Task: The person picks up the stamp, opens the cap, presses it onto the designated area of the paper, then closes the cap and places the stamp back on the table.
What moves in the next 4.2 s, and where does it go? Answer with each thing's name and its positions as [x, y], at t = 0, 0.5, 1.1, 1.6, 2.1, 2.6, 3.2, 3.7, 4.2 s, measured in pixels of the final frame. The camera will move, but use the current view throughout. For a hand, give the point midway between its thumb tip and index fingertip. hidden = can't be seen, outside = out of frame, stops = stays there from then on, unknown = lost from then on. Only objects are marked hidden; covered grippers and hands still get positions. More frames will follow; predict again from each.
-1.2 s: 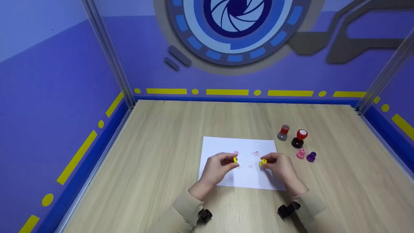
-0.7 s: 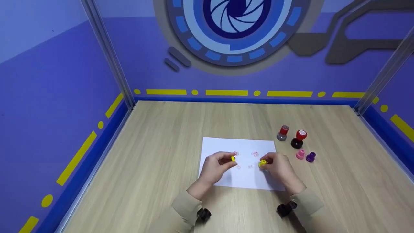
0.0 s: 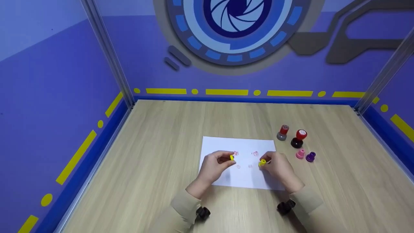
small yellow stamp: [262, 163] [262, 163] [268, 147] [253, 156] [246, 161] [245, 163] [246, 161] [287, 139] [329, 154]
yellow stamp cap: [232, 157] [232, 158] [234, 159] [237, 160] [238, 162] [240, 163] [240, 162] [281, 140] [323, 156]
left hand: [238, 160] [238, 161] [239, 161] [242, 162] [243, 165] [243, 166] [243, 163] [222, 163] [219, 170]
right hand: [263, 167] [263, 166] [267, 149] [254, 156] [246, 163] [244, 164] [247, 162] [288, 141] [328, 156]

